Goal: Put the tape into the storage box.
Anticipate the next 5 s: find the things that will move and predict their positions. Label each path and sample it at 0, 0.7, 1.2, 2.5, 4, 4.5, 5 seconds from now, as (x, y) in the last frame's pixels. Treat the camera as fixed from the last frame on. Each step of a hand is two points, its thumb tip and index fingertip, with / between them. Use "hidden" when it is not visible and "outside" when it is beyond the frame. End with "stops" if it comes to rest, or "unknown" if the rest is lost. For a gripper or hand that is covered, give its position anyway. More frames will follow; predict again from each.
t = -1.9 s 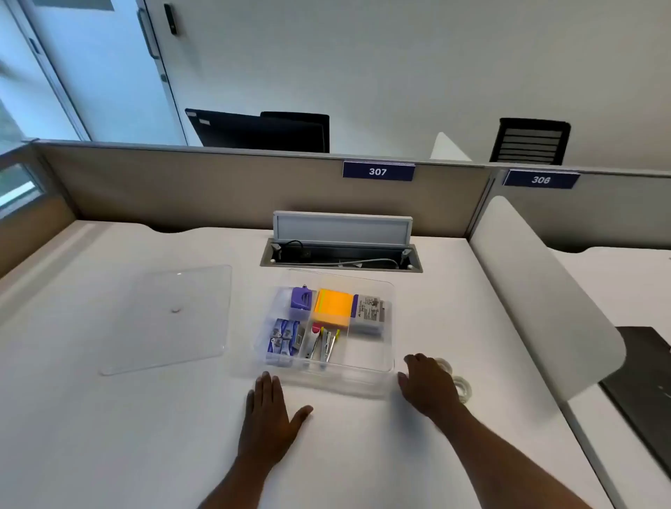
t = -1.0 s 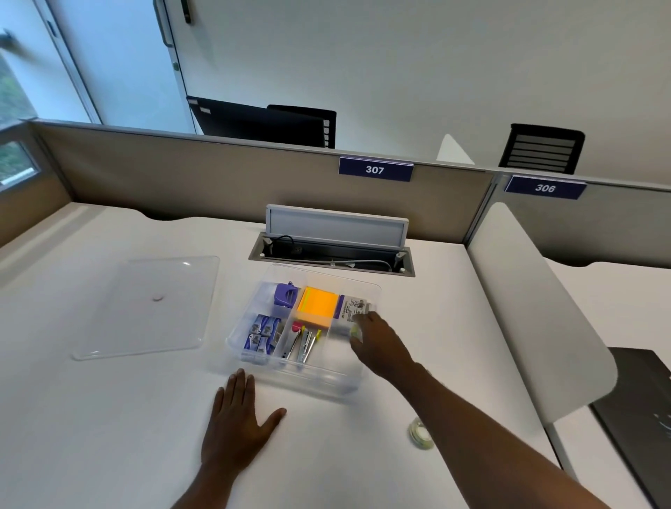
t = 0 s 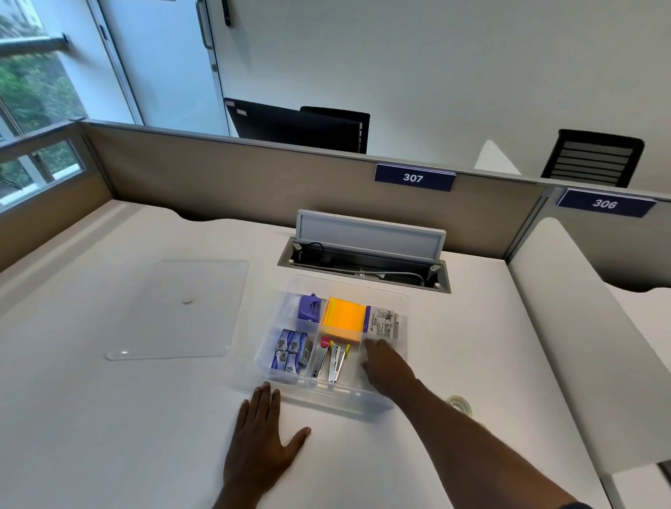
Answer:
small clear tape roll: (459, 406) (419, 370) (389, 343) (374, 367) stops
small clear tape roll: hidden hidden hidden (440, 399) (365, 381) stops
small clear tape roll: (455, 472) (455, 472) (455, 472) (455, 472) hidden (429, 379) (385, 375)
right hand: (364, 360)/(366, 344) (450, 405)/(451, 402) (391, 351)/(391, 329) (448, 402)/(445, 389) (439, 432)/(474, 450) (428, 383)/(427, 372) (384, 385)/(379, 364)

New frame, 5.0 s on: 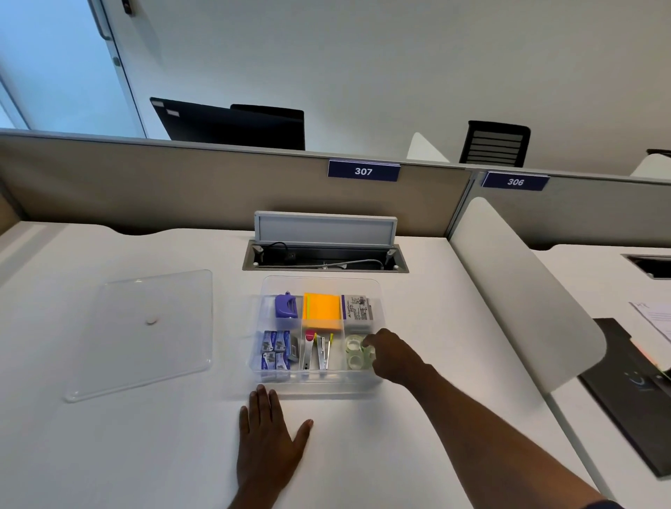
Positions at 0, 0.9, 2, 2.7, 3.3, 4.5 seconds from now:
small clear tape roll: (370, 354) hidden hidden hidden hidden (356, 359)
right hand: (375, 361)/(366, 344) (366, 337)/(368, 327) (352, 333)/(357, 328) (360, 329)/(364, 326) (360, 359)/(363, 343) (362, 339)/(367, 337)

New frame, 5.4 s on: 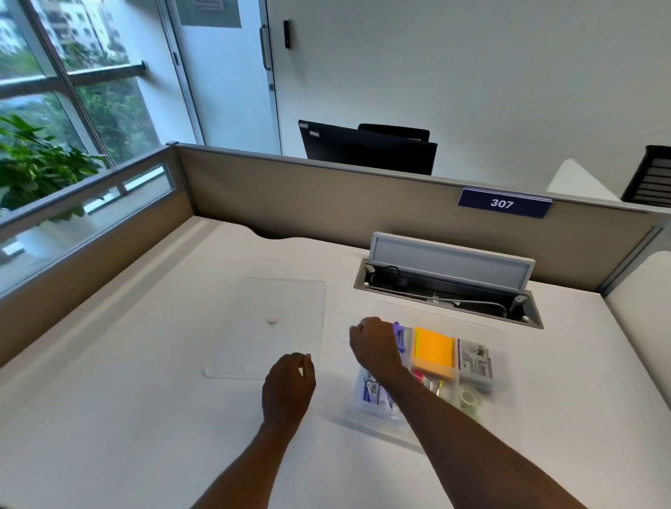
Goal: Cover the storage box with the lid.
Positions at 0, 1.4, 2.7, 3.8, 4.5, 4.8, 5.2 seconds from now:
clear plastic lid: (270, 326) (342, 266) (441, 303) (434, 368) stops
left hand: (306, 360)/(306, 372) (314, 314)/(303, 330) (374, 301)/(379, 301) (366, 364)/(362, 375) (362, 374)/(366, 374) stops
right hand: (355, 325)/(360, 337) (380, 282)/(371, 279) (541, 321)/(538, 330) (514, 384)/(517, 375) (510, 386)/(517, 367) (513, 392)/(518, 370) (515, 399)/(520, 377)

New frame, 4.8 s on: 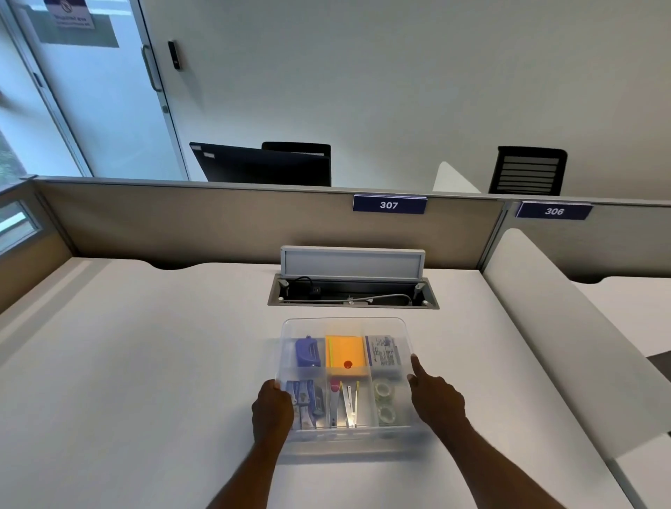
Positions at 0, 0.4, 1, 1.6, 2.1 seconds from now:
left hand: (277, 389)/(280, 388) (276, 388)/(279, 387) (273, 353)/(274, 372) (293, 335)/(284, 328) (312, 322)/(283, 311)
right hand: (412, 372)/(415, 350) (415, 377)/(418, 356) (410, 356)/(417, 356) (389, 331)/(400, 316) (389, 324)/(400, 313)

